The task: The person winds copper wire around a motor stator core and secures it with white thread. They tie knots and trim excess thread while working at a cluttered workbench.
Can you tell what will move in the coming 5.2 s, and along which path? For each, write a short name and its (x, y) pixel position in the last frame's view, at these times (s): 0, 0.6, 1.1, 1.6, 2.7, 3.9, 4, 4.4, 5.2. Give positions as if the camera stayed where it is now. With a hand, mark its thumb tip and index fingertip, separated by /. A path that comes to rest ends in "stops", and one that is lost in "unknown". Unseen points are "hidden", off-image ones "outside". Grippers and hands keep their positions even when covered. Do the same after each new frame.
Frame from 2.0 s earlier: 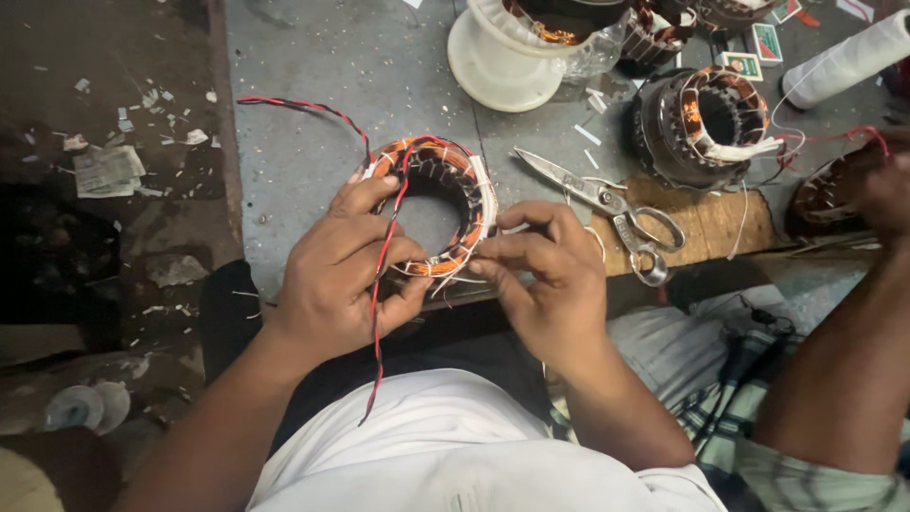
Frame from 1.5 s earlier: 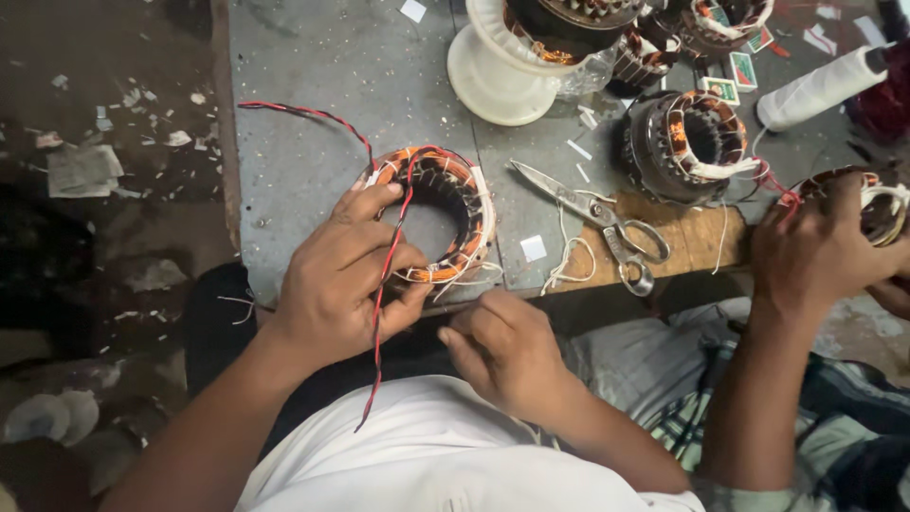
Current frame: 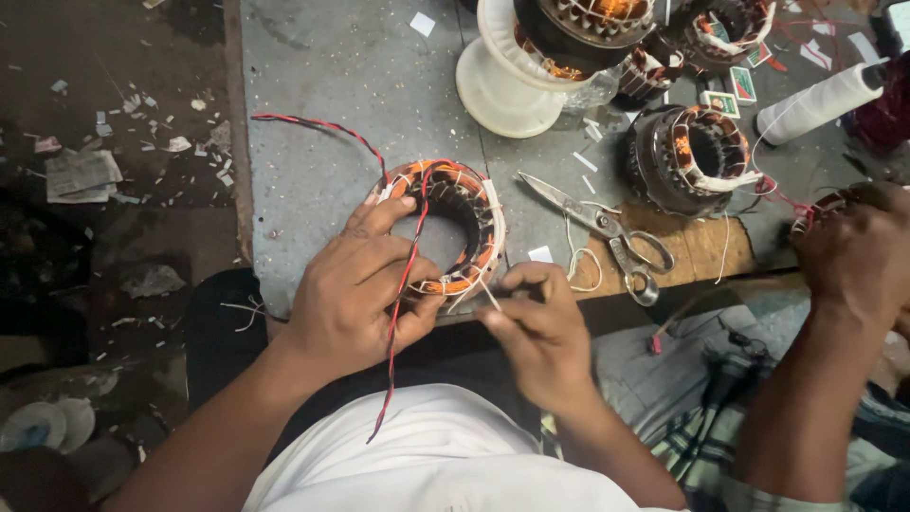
copper-wound stator with red lead wires: (441, 228) (435, 233) (422, 246) stops
length of white thread: (491, 297) (450, 333) (485, 307) (451, 299) (466, 274) (460, 306) (461, 305) (455, 294) (435, 326)
left hand: (434, 287)/(429, 277) (427, 297)/(420, 269) (441, 308)/(419, 296) (445, 323)/(436, 310) (410, 285)/(422, 287) (440, 324)/(441, 286) (458, 321)/(461, 295) (408, 302)/(420, 296) (426, 329)/(421, 321)
right hand: (488, 315)/(485, 304) (479, 359)/(461, 381) (512, 325)/(500, 319) (438, 352)/(434, 334) (500, 268)/(513, 272) (461, 308)/(476, 315) (461, 312)/(473, 314) (489, 324)/(487, 318) (420, 387)/(426, 370)

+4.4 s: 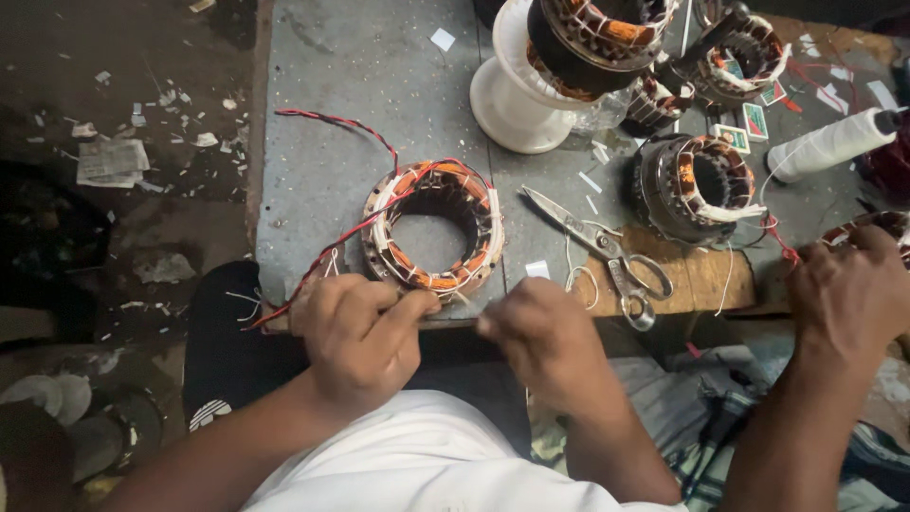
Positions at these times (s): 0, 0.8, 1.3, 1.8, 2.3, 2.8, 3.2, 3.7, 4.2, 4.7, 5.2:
copper-wound stator with red lead wires: (432, 229) (432, 229) (432, 229) (432, 229) (432, 229) (432, 229) (432, 229) (432, 229) (472, 205) (437, 240) (437, 240)
metal scissors: (604, 246) (604, 246) (629, 250) (577, 370) (464, 368) (466, 373) (452, 361) (631, 232) (643, 234) stops
length of white thread: (462, 300) (441, 330) (434, 316) (431, 316) (423, 326) (425, 334) (428, 349) (332, 411) (283, 340) (382, 334) (451, 303)
left hand: (417, 304)/(429, 298) (431, 333)/(427, 325) (423, 330)/(425, 326) (416, 332)/(419, 334) (414, 341)/(406, 340) (414, 348)/(411, 342) (417, 361)/(414, 355) (326, 413)/(323, 400) (268, 359)/(278, 348) (352, 353)/(366, 346) (388, 347)/(397, 313)
right hand: (493, 333)/(491, 326) (422, 389)/(430, 372) (661, 313)/(670, 278) (563, 435)/(566, 410) (536, 432)/(485, 403) (511, 450)/(480, 402) (511, 444)/(483, 406) (575, 285)/(611, 252) (561, 191)/(522, 194) (553, 282)/(588, 233) (476, 361)/(462, 349)

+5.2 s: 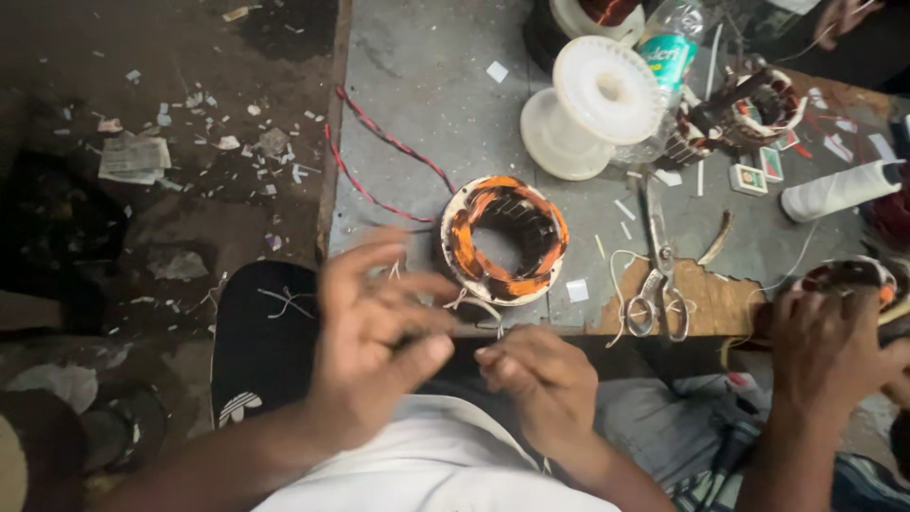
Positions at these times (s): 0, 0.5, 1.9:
length of white thread: (481, 309) (465, 313) (459, 363)
left hand: (432, 339)/(439, 309) (480, 346)/(478, 337) (430, 376)/(443, 360)
right hand: (502, 365)/(488, 354) (509, 369)/(487, 376) outside/(835, 273)

